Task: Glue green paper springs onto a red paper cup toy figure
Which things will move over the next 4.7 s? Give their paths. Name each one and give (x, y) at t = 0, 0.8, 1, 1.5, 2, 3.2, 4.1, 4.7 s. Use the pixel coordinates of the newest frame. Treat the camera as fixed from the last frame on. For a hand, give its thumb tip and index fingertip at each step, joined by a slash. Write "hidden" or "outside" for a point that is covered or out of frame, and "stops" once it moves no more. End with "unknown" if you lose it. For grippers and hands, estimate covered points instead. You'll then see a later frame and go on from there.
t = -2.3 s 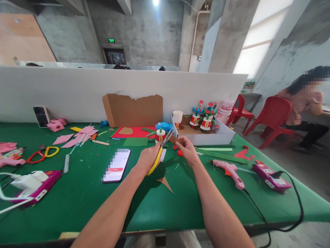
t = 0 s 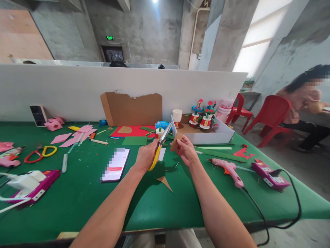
small brown cardboard piece: (175, 143) (176, 139) (176, 139) (175, 140) (174, 141) (175, 140) (180, 137) (179, 138)
left hand: (159, 147)/(159, 144) (159, 149)/(160, 145) (158, 149)/(159, 145) (157, 149)/(159, 145) (157, 149)/(160, 144) (157, 154)/(160, 147) (159, 151)/(160, 149) (158, 153)/(159, 151)

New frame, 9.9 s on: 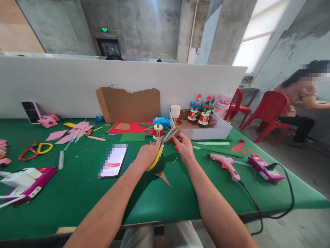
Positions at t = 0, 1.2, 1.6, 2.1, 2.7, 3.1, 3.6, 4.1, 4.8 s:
scissors with yellow and red handles: (161, 146) (162, 147) (162, 148) (162, 147) (152, 139) (157, 143) (160, 145) (163, 146) (162, 151)
small brown cardboard piece: (176, 135) (174, 137) (173, 137) (173, 138) (171, 141) (191, 134) (180, 133) (183, 133) (183, 132)
left hand: (157, 148)/(158, 145) (158, 151)/(160, 147) (158, 150)/(159, 147) (159, 151)/(160, 148) (154, 139)/(153, 135) (156, 147)/(156, 143) (159, 147)/(161, 141) (160, 149)/(162, 143) (160, 152)/(160, 149)
right hand: (170, 136)/(171, 136) (176, 132)/(176, 135) (173, 134)/(173, 136) (175, 133)/(175, 137) (174, 134)/(172, 139) (195, 128)/(191, 134) (179, 132)/(182, 132) (182, 130)/(184, 130) (179, 131)/(180, 132)

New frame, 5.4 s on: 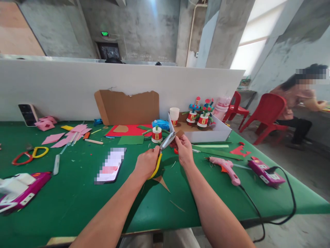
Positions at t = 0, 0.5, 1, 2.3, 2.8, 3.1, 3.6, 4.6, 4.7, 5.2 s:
scissors with yellow and red handles: (160, 153) (160, 154) (160, 154) (161, 154) (161, 153) (159, 157) (186, 172) (185, 169) stops
small brown cardboard piece: (178, 136) (179, 136) (178, 135) (179, 134) (179, 134) (190, 132) (176, 134) (148, 142) stops
left hand: (157, 154)/(157, 151) (157, 154)/(157, 152) (156, 155)/(158, 153) (158, 155)/(158, 153) (158, 154)/(158, 152) (155, 159)/(156, 153) (172, 163)/(177, 163) (144, 135)/(144, 143) (146, 136)/(147, 144) (148, 138)/(145, 147)
right hand: (175, 135)/(175, 135) (175, 135)/(175, 136) (175, 135)/(175, 136) (176, 135)/(176, 136) (175, 135)/(176, 137) (189, 131)/(192, 131) (177, 133)/(177, 132) (160, 158)/(152, 145) (134, 219)/(107, 229) unknown

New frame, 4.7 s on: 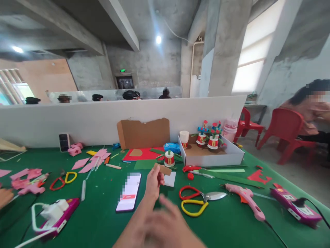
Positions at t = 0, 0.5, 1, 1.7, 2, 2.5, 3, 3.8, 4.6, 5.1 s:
scissors with yellow and red handles: (200, 199) (200, 199) (200, 199) (200, 199) (200, 199) (200, 199) (200, 199) (200, 199) (197, 199) (185, 185)
small brown cardboard piece: (164, 170) (163, 171) (163, 170) (166, 170) (163, 169) (161, 168) (165, 168) (172, 170) (189, 161) (198, 164)
left hand: (160, 164)/(161, 170) (162, 165)/(159, 173) (161, 163)/(159, 172) (162, 165)/(161, 171) (167, 169)/(163, 173) (168, 171)/(165, 173) (160, 164)/(163, 171) (169, 169)/(168, 176) (190, 205)/(191, 195) (174, 189)/(180, 181)

